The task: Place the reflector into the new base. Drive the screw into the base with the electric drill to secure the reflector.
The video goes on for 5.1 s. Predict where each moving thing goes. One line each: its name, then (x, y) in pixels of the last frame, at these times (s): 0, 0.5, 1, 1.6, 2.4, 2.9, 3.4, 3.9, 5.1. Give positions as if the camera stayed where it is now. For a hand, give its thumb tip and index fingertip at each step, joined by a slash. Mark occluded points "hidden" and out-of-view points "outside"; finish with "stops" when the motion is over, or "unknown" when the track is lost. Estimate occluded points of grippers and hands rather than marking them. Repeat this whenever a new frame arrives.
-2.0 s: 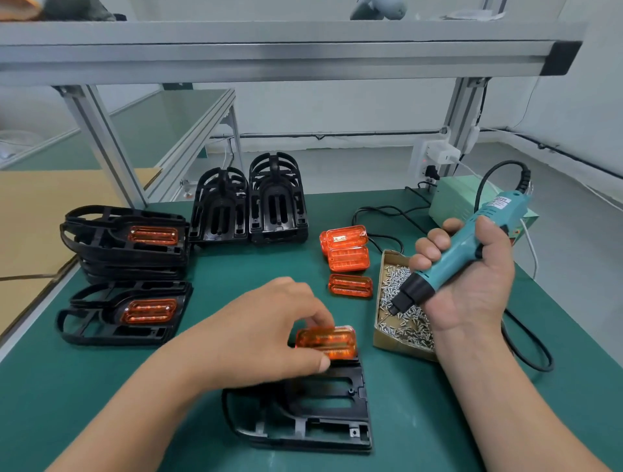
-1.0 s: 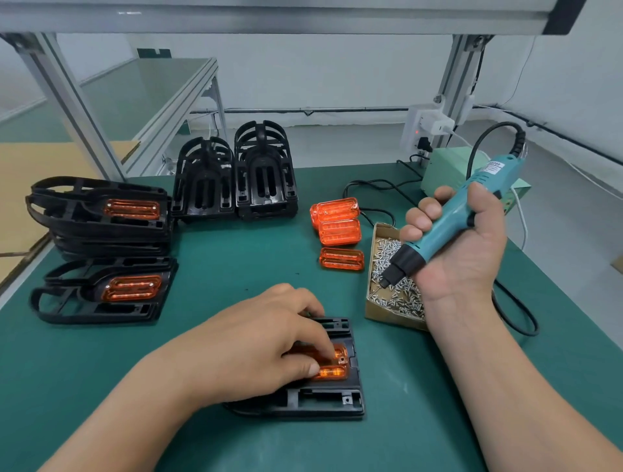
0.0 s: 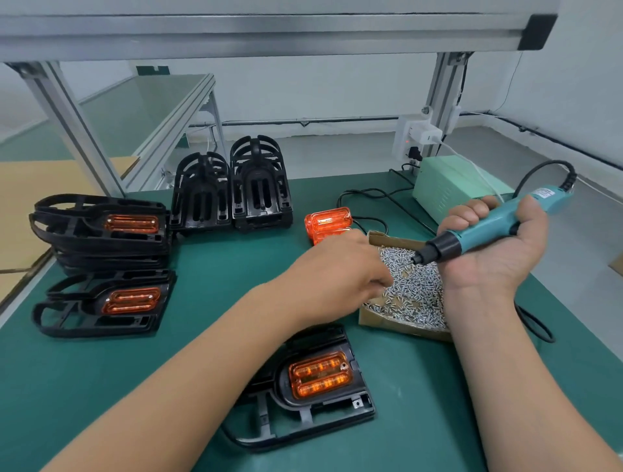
teal electric screwdriver: (492, 227) (491, 228) (492, 228) (492, 227) (437, 231) (451, 224) (442, 224) (439, 225) (436, 225)
small silver screw: hidden hidden hidden hidden (313, 261) (343, 299) (351, 307) stops
left hand: (384, 290)/(385, 289) (386, 308)/(392, 303) (378, 292)/(390, 298) (382, 288)/(387, 293) (310, 264)/(313, 270) (336, 306)/(346, 295) (344, 319)/(348, 308) stops
right hand: (513, 196)/(488, 205) (512, 196)/(488, 205) (512, 198)/(489, 204) (511, 198)/(487, 205) (447, 199)/(424, 207) (471, 190)/(440, 200) (464, 191)/(431, 202) (458, 191)/(428, 203) (453, 190)/(423, 204)

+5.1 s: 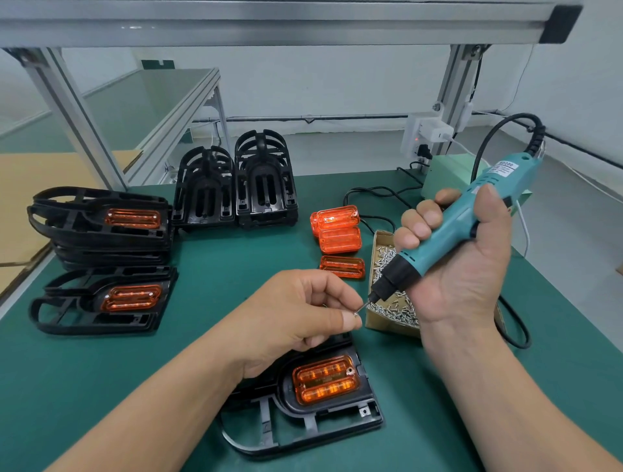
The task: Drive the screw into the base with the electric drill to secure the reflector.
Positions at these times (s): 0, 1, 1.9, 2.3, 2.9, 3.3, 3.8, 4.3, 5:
teal electric screwdriver: (452, 226) (430, 234) (389, 238) (376, 244) (384, 247) (414, 232) (435, 235) (444, 235) (451, 232)
small silver screw: (356, 313) (352, 336) (350, 370) stops
left hand: (354, 326)/(355, 312) (324, 296)/(324, 299) (332, 370)/(319, 328) (333, 369)/(318, 332) (333, 372)/(322, 331) (333, 363)/(318, 333) (324, 300)/(337, 294) (340, 304)/(336, 312) (350, 317)/(357, 303)
right hand: (471, 189)/(438, 203) (443, 194)/(411, 212) (383, 223)/(349, 239) (353, 253)/(331, 254) (357, 264)/(334, 260) (407, 215)/(377, 224) (449, 201)/(418, 212) (461, 199)/(432, 211) (475, 193)/(440, 207)

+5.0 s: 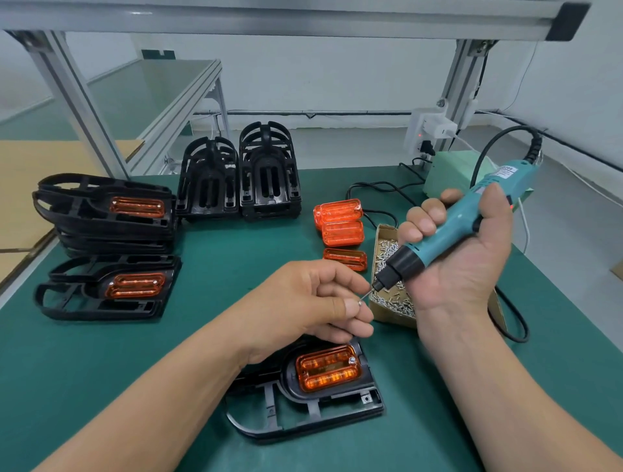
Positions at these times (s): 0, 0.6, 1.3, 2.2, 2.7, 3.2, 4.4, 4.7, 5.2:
teal electric screwdriver: (455, 225) (456, 225) (446, 221) (403, 234) (364, 240) (345, 236) (331, 244) (325, 242) (323, 244)
small silver screw: (360, 303) (359, 299) (357, 308) (324, 345) (307, 365) stops
left hand: (353, 306)/(361, 293) (353, 305)/(362, 295) (349, 311)/(359, 290) (300, 344)/(317, 321) (300, 348)/(301, 337) (303, 349)/(293, 341) (296, 340)/(294, 343) (297, 341)/(293, 339) (301, 345)/(289, 347)
right hand: (480, 187)/(445, 200) (480, 189)/(446, 201) (470, 186)/(431, 203) (416, 199)/(382, 218) (359, 217)/(333, 233) (323, 236)/(304, 242) (298, 258)/(285, 256) (300, 247)/(282, 252) (286, 253)/(284, 259)

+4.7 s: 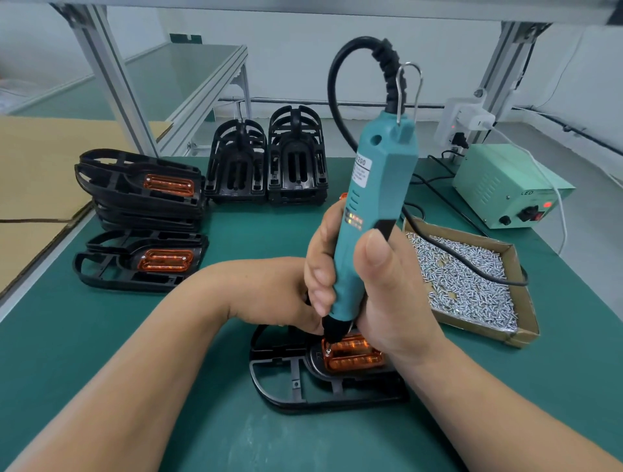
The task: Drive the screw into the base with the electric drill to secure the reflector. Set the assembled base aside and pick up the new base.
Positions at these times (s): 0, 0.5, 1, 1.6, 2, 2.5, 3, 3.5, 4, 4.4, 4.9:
teal electric screwdriver: (366, 223) (364, 225) (387, 207) (470, 203) (468, 213) (472, 217) (464, 218) (466, 218) (465, 218) (468, 216) (462, 216)
black plastic base: (329, 362) (329, 362) (329, 362) (321, 345) (321, 345) (271, 285) (170, 244) (141, 252) (132, 246) stops
orange reflector: (353, 352) (353, 352) (353, 352) (347, 341) (347, 342) (299, 280) (194, 237) (169, 248) (160, 242) (161, 245) (155, 246)
small silver screw: (328, 351) (329, 353) (329, 354) (322, 339) hidden hidden hidden hidden hidden hidden hidden
left hand: (321, 324)/(319, 321) (325, 328)/(316, 328) (326, 330)/(320, 322) (334, 323)/(343, 286) (340, 393)/(364, 285) (292, 314)/(301, 249) (190, 269)/(194, 198) (154, 273)/(192, 226) (126, 262)/(170, 251) (150, 241)/(172, 225) (251, 178)/(260, 186)
right hand: (344, 224)/(318, 232) (329, 230)/(320, 239) (369, 211)/(333, 210) (505, 166)/(452, 180) (505, 173)/(459, 190) (510, 172)/(467, 191) (502, 174)/(458, 193) (505, 175)/(462, 193) (505, 172)/(462, 191) (504, 172)/(460, 190) (494, 170)/(452, 191)

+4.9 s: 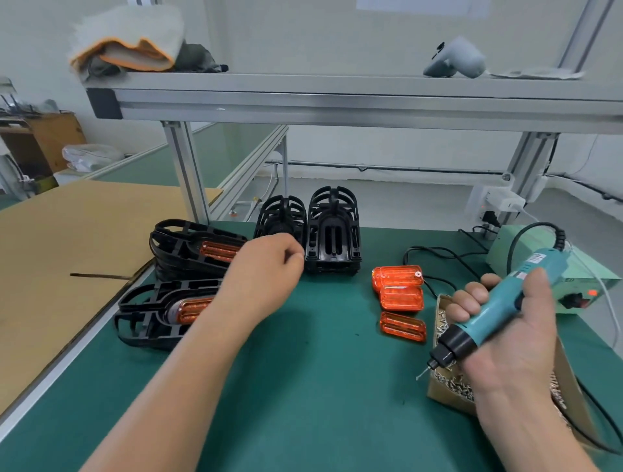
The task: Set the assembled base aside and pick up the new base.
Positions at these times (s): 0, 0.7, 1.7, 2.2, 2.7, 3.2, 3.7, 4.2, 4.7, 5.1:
black plastic base: (334, 228) (335, 228) (334, 302) (339, 350) (352, 401) (359, 436) stops
orange reflector: (403, 327) (403, 327) (403, 327) (403, 327) (403, 327) (403, 327) (403, 327) (385, 334) (372, 357) (385, 405)
left hand: (294, 255)/(302, 262) (317, 225)/(306, 230) (309, 289)/(304, 256) (309, 344)/(307, 288) (325, 397)/(311, 350) (347, 434)/(346, 383) (379, 322)/(390, 299) (384, 343)/(380, 330) (369, 374)/(376, 342) (381, 419)/(392, 391)

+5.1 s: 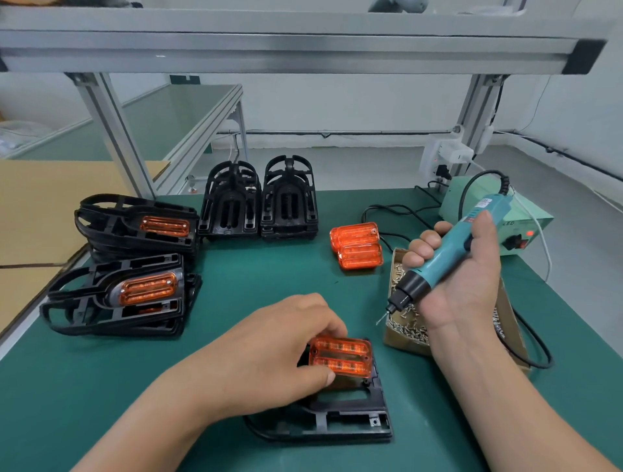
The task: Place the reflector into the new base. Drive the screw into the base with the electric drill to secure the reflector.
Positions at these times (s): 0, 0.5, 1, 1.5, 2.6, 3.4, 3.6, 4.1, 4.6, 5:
teal electric screwdriver: (449, 251) (447, 251) (447, 251) (460, 249) (516, 255) (514, 255) (516, 254) (510, 253) (471, 250) (456, 250)
orange reflector: (341, 357) (341, 371) (342, 383) stops
small silver screw: hidden hidden hidden hidden hidden hidden hidden (359, 270) (340, 280) (356, 296)
left hand: (336, 370)/(346, 343) (336, 386)/(340, 357) (348, 385)/(344, 373) (343, 386)/(346, 374) (413, 330)/(418, 323) (408, 311)/(418, 321) (414, 309)/(424, 319) (365, 263)/(373, 265) (340, 282)/(346, 280) (353, 302)/(361, 298)
right hand: (477, 212)/(441, 230) (474, 212)/(438, 231) (472, 213)/(437, 231) (490, 209)/(452, 227) (557, 221)/(517, 233) (557, 223)/(515, 234) (557, 222)/(516, 233) (550, 220)/(509, 232) (505, 212)/(464, 228) (491, 211)/(449, 225)

